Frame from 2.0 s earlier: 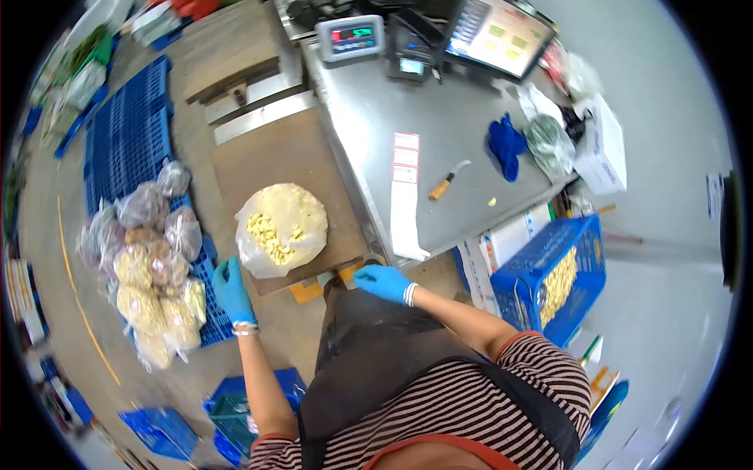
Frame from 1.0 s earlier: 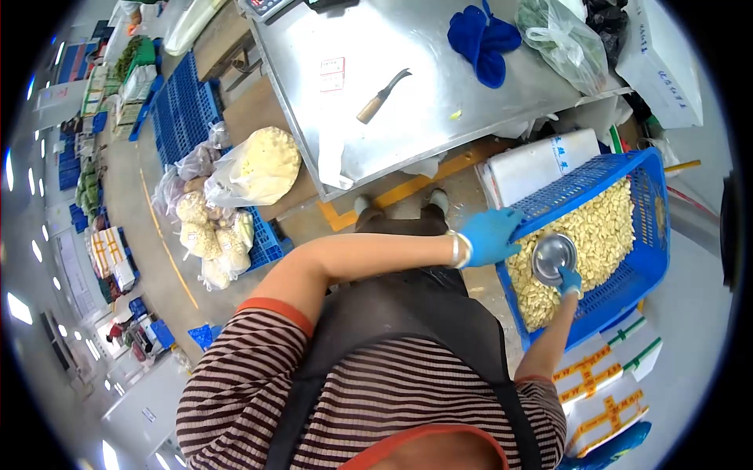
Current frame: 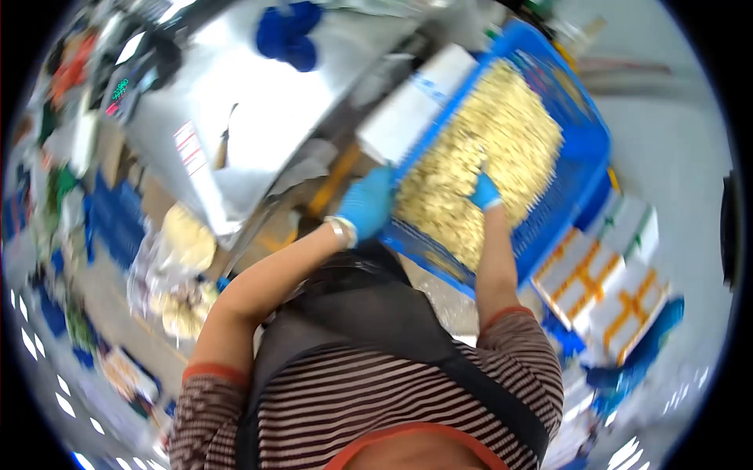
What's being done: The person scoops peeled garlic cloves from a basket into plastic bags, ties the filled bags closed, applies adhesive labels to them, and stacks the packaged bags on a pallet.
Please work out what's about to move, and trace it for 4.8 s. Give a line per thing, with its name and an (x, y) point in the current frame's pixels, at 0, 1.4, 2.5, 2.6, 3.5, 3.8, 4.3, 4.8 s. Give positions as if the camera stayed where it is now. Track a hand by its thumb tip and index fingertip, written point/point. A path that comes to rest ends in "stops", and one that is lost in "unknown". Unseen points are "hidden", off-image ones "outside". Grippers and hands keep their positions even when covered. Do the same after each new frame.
clear plastic bag of peeled garlic: (184, 240) (177, 246) (179, 246) (179, 245) (180, 244) (183, 241) (173, 251) (172, 249)
small steel bowl: (464, 162) (147, 297) (153, 240) (229, 172) (473, 178) (479, 184) (161, 295) (153, 253)
left hand: (392, 194)/(390, 174) (157, 290)/(156, 281) (159, 289)/(161, 286) (159, 289)/(161, 288) (153, 270)/(153, 279) (162, 286)/(162, 293) (154, 287)/(154, 283) (157, 289)/(157, 282)
right hand: (464, 178)/(469, 163) (157, 274)/(162, 272) (188, 227)/(188, 222) (274, 191)/(277, 179) (480, 193)/(481, 194) (497, 198)/(493, 199) (179, 280)/(180, 261) (176, 235)/(176, 226)

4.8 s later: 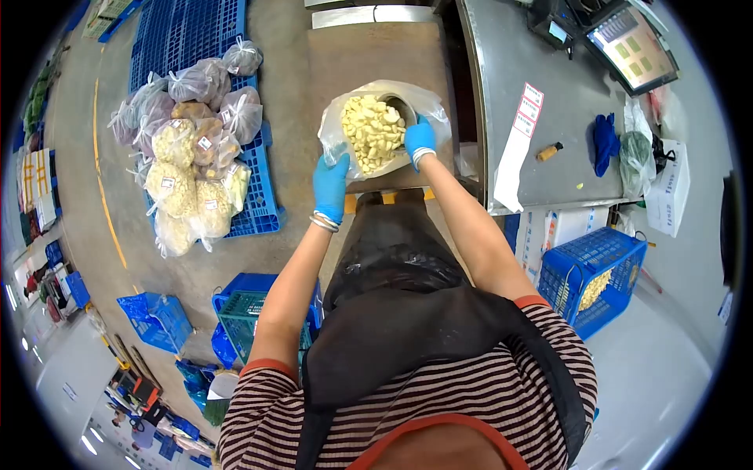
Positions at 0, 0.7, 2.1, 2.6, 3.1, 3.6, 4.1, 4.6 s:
clear plastic bag of peeled garlic: (379, 129) (380, 128) (392, 132) (392, 130) (377, 125) (363, 122) (374, 132) (378, 129)
small steel bowl: (394, 115) (394, 129) (615, 244) (593, 286) stops
left hand: (346, 157)/(344, 146) (343, 157)/(341, 155) (311, 165)/(316, 166) (369, 156)/(363, 157) (356, 143)/(361, 121) (403, 134)/(394, 102) (383, 167)/(379, 161) (380, 162)/(379, 162)
right hand: (410, 127)/(409, 117) (412, 128)/(414, 123) (601, 257)/(606, 250) (590, 192)/(583, 176) (431, 115)/(405, 107) (395, 138)/(395, 130) (398, 94)/(400, 94) (403, 89)/(400, 86)

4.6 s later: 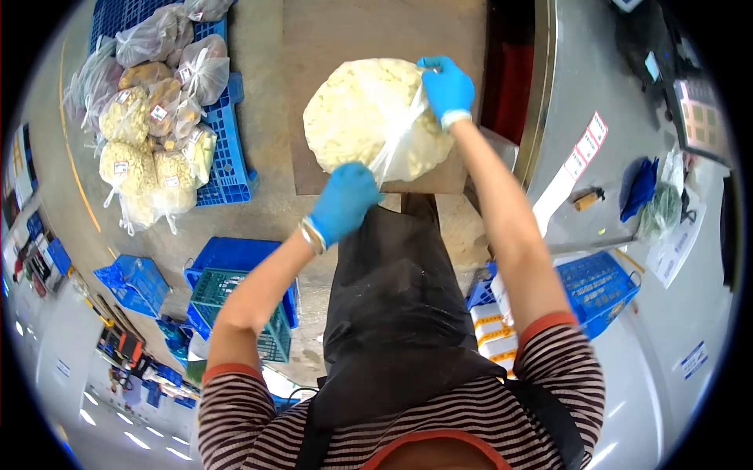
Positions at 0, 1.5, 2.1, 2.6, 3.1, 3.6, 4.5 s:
clear plastic bag of peeled garlic: (376, 120) (384, 121) (392, 126) (392, 126) (392, 126) (384, 121) (383, 116)
white strip of adhesive labels: (565, 179) (565, 179) (562, 191) (552, 211) (557, 194) stops
red-bordered adhesive label: (575, 164) (575, 164) (575, 164) (563, 190) (635, 190) (394, 165) (369, 138)
left hand: (376, 195)/(373, 193) (390, 179)/(380, 172) (565, 219)/(546, 206) (564, 210)/(557, 200) (560, 236)/(563, 198) (369, 83)/(376, 84) (363, 79)/(374, 74)
right hand: (426, 76)/(421, 67) (431, 97)/(433, 86) (555, 219)/(559, 212) (579, 218)/(581, 209) (637, 212)/(637, 205) (413, 189)/(402, 173) (357, 191)/(349, 153)

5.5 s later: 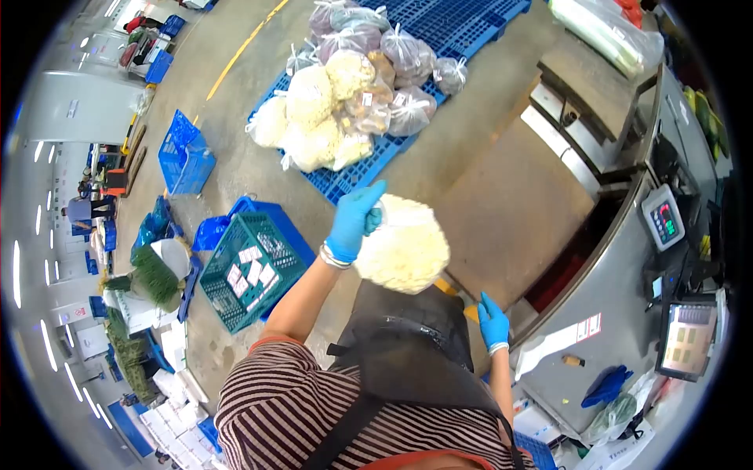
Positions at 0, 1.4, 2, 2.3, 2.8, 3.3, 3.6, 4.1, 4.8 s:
clear plastic bag of peeled garlic: (402, 244) (307, 97) (307, 97) hidden hidden hidden hidden hidden hidden
clear plastic bag: hidden hidden hidden hidden hidden hidden (532, 416) outside outside
left hand: (381, 182)/(376, 204) (353, 171)/(359, 177) (469, 380)/(468, 375) (484, 423)/(486, 418) (536, 420)/(548, 421) (536, 417)/(550, 416) (530, 425)/(539, 419) (442, 469)/(440, 466) outside
right hand: (481, 306)/(485, 294) (396, 269)/(403, 267) (437, 405)/(432, 402) (460, 400)/(455, 395) (550, 410)/(550, 409) (551, 405)/(550, 403) (505, 418)/(504, 416) outside outside

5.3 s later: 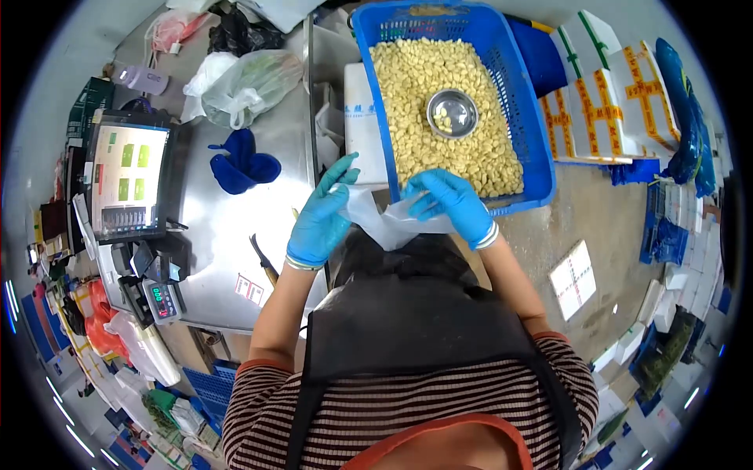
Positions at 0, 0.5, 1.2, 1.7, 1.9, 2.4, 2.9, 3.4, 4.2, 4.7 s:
small steel bowl: (452, 114) (452, 114) (452, 114) (452, 114) (452, 114) (453, 106) (442, 99) (459, 109) (458, 160) (452, 51)
clear plastic bag: (391, 221) (416, 167) (458, 116) (430, 110) (425, 96) (394, 105) (443, 38) (452, 70) (447, 68) (448, 63)
left hand: (345, 189)/(352, 158) (320, 110)/(311, 92) (439, 109)/(428, 100) (358, 140)/(326, 111) (389, 113)/(378, 70) (320, 118)/(314, 99) (428, 55)/(416, 48) (419, 92)/(414, 68) (412, 82)/(405, 77) (426, 80)/(422, 82)
right hand: (428, 185)/(415, 180) (418, 150)/(427, 144) (455, 108)/(434, 103) (480, 63)/(468, 63) (421, 124)/(410, 116) (458, 113)/(462, 113) (452, 96)/(448, 94) (469, 109)/(458, 106) (472, 157)/(466, 158) (463, 63)/(461, 47)

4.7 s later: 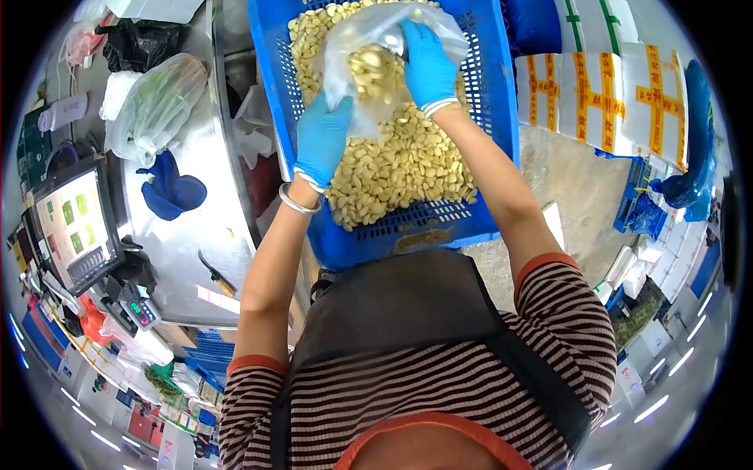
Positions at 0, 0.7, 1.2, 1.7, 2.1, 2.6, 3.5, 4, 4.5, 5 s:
small steel bowl: (386, 53) (386, 167) (417, 57) (369, 176) (375, 45) (368, 166) (459, 119) (405, 197) hidden hidden
clear plastic bag: (382, 65) (375, 67) (370, 64) (376, 71) (373, 64) (375, 69) (381, 71) (386, 99) (288, 430) (258, 425)
left hand: (345, 99)/(342, 96) (322, 102)/(323, 92) (330, 87)/(342, 84) (314, 99)/(326, 92) (334, 88)/(346, 85) (315, 95)/(329, 90) (322, 97)/(335, 93) (285, 132)/(301, 130) (261, 467)/(258, 461) (263, 437)/(266, 432)
right hand: (411, 56)/(409, 32) (403, 153)/(390, 141) (446, 77)/(447, 44) (390, 168)/(380, 161) (413, 55)/(404, 26) (387, 159)/(384, 152) (472, 107)/(493, 71) (506, 34)/(491, 34) (468, 466)/(468, 467) (232, 409)/(240, 408)

